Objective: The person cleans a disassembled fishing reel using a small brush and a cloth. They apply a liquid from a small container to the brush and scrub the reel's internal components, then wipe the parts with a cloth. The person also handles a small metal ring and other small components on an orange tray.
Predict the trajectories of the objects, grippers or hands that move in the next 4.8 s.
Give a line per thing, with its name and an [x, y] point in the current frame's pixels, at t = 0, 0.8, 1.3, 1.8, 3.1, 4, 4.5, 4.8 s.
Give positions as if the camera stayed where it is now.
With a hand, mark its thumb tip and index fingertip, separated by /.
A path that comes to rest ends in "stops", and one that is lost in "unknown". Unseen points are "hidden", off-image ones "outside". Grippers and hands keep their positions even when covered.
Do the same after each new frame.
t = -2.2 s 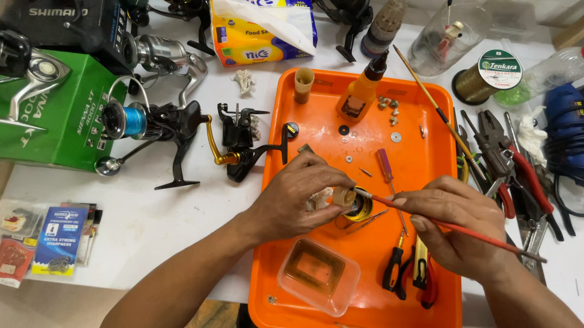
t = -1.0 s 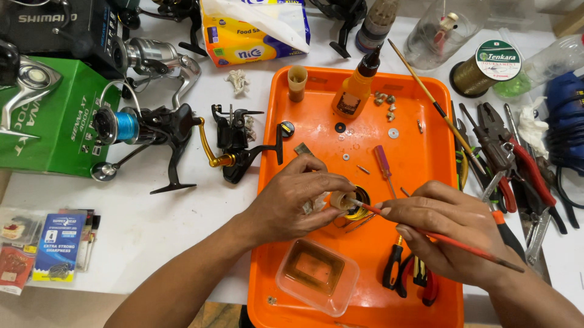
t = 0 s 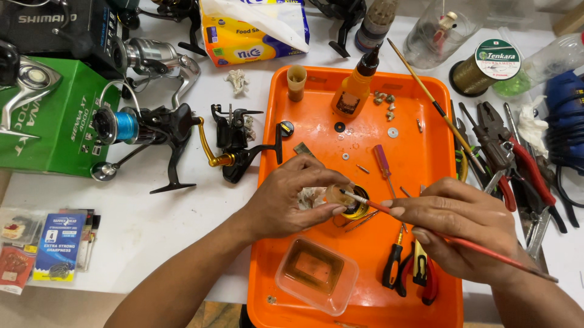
red-handled small paintbrush: [447, 236] [453, 198] [459, 183] [445, 170] [454, 214] [457, 213] [457, 207] [446, 187]
small translucent grease cup: [339, 194] [334, 186] [331, 181] [332, 185] [337, 193] [339, 197] stops
left hand: [341, 208]/[348, 185] [337, 200]/[345, 171] [332, 195]/[343, 168] [336, 201]/[340, 171] [347, 204]/[342, 182] [345, 205]/[345, 186] stops
right hand: [419, 229]/[399, 210] [434, 200]/[405, 186] [454, 185]/[430, 174] [443, 169]/[421, 166] [422, 207]/[405, 200] [425, 205]/[407, 197] [426, 203]/[406, 197] [424, 186]/[407, 191]

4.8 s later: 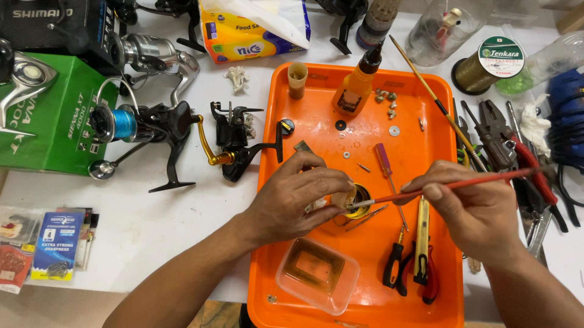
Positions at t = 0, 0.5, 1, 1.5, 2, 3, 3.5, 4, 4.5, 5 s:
red-handled small paintbrush: [449, 187] [461, 171] [467, 189] [459, 190] [474, 155] [435, 209] [431, 213] [426, 213] stops
small translucent grease cup: [343, 196] [342, 189] [342, 189] [341, 189] [335, 172] hidden hidden hidden hidden hidden
left hand: [346, 204]/[349, 187] [345, 204]/[343, 172] [343, 205]/[344, 171] [345, 205]/[342, 173] [337, 185]/[340, 156] [327, 206]/[363, 167] [351, 216]/[370, 172] [351, 222]/[372, 170] stops
right hand: [426, 186]/[409, 190] [446, 167]/[428, 170] [449, 188]/[425, 185] [444, 190]/[424, 189] [463, 151]/[442, 156] [407, 206]/[391, 202] [405, 210]/[393, 210] [400, 209]/[388, 209] [396, 210]/[383, 211] [394, 209]/[384, 208]

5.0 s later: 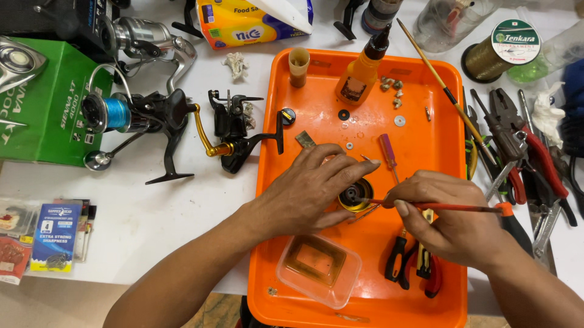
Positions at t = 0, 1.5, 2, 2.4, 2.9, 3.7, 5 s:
red-handled small paintbrush: [431, 206] [435, 194] [427, 190] [424, 189] [428, 188] [424, 194] [418, 199]
right hand: [399, 203]/[388, 201] [401, 195]/[393, 193] [397, 190]/[392, 187] [392, 190]/[391, 190] [398, 189]/[392, 186] [393, 194]/[391, 192] [390, 195]/[387, 195]

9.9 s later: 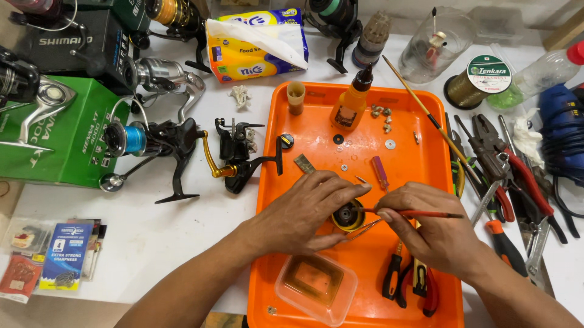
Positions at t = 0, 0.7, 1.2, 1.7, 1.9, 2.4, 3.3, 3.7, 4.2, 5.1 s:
red-handled small paintbrush: [409, 213] [406, 216] [411, 215] [410, 215] [405, 216] [482, 196] [411, 142] [388, 174] [379, 177] [361, 178]
left hand: [348, 238]/[368, 188] [346, 233]/[366, 187] [347, 239]/[365, 186] [348, 240]/[364, 185] [343, 234]/[364, 187] [338, 193]/[324, 193] [318, 182]/[317, 170] [313, 176]/[317, 165] [322, 189]/[331, 177] [316, 205]/[328, 199]
right hand: [382, 214]/[376, 209] [380, 216]/[374, 213] [385, 216]/[377, 211] [384, 215]/[379, 217] [380, 218]/[374, 219] [460, 186]/[443, 173] [409, 153]/[405, 147] [394, 177]/[388, 166] [369, 157]/[365, 148] [369, 177]/[367, 176]

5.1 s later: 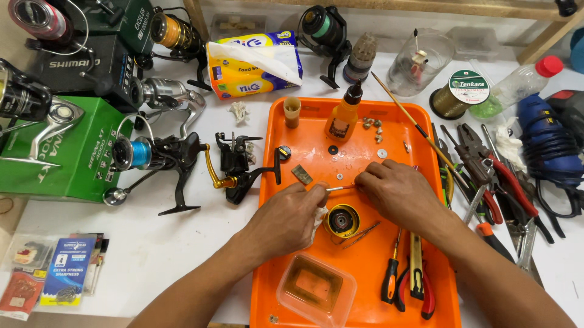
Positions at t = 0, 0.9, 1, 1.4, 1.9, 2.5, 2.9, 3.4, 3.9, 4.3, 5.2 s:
crumpled stained white cloth: [318, 219] [318, 219] [318, 219] [318, 219] [315, 228] [311, 194] [304, 180] [310, 230] [290, 234] stops
left hand: [314, 212]/[325, 206] [318, 211]/[328, 200] [317, 211]/[328, 200] [318, 210]/[324, 201] [307, 224]/[308, 221] [301, 193]/[304, 180] [296, 185]/[295, 177] [301, 225]/[303, 220] [264, 186]/[244, 180] [233, 199]/[209, 194] [249, 166]/[214, 148]
right hand: [363, 184]/[361, 184] [364, 182]/[363, 179] [363, 182]/[362, 179] [368, 185]/[361, 174] [372, 182]/[368, 172] [328, 210]/[325, 183] [311, 177]/[309, 179] [367, 160]/[364, 154] [348, 173]/[342, 173] [348, 166]/[345, 164] [352, 164]/[353, 158]

